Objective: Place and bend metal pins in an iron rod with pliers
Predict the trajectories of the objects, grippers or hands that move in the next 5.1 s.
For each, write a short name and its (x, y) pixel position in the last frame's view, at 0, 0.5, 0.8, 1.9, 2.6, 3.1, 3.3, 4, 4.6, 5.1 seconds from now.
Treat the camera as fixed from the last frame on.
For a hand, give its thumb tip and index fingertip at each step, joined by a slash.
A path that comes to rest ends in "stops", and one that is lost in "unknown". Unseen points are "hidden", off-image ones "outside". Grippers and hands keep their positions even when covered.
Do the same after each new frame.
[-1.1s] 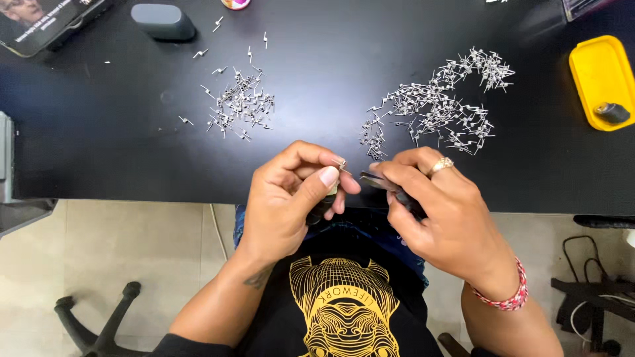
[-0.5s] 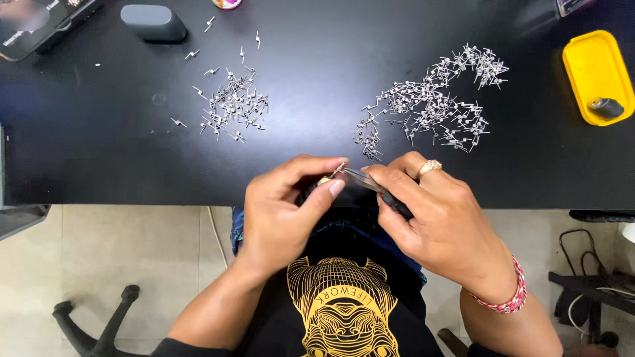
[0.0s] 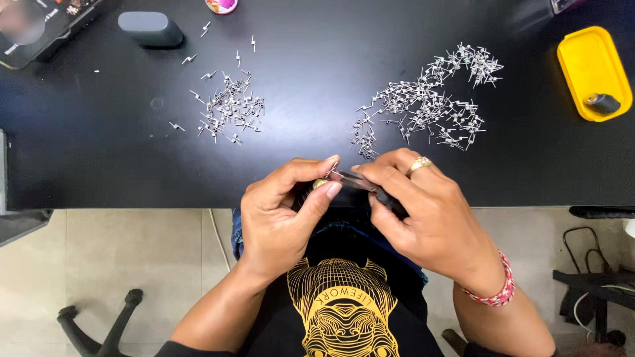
black-handled pliers: (373, 190) (370, 195) (368, 207) (388, 165) (395, 152) (417, 164) (409, 167) (380, 190) (370, 195) (375, 204)
iron rod with black and cream handle: (319, 184) (313, 185) (308, 202) (204, 168) (329, 181) (334, 197) (329, 194) (328, 198) (297, 187) (314, 199)
small metal pin: (332, 169) (329, 173) (329, 187) hidden hidden hidden hidden hidden hidden hidden
small metal pin: hidden hidden hidden hidden (368, 138) (371, 180) (365, 182) (341, 173) (332, 178) (334, 187)
left hand: (335, 186)/(333, 166) (330, 181)/(323, 171) (323, 182)/(324, 183) (223, 157)/(200, 107) (337, 186)/(347, 166) (361, 187)/(362, 186) (360, 186)/(353, 184) (333, 180)/(338, 176) (323, 174)/(325, 179) (332, 199)/(319, 201)
right hand: (376, 197)/(357, 177) (375, 203)/(356, 182) (376, 213)/(352, 192) (399, 160)/(376, 160) (403, 154)/(395, 147) (383, 179)/(400, 161) (374, 178)/(391, 167) (382, 188)/(365, 170) (376, 199)/(357, 182) (378, 205)/(357, 189)

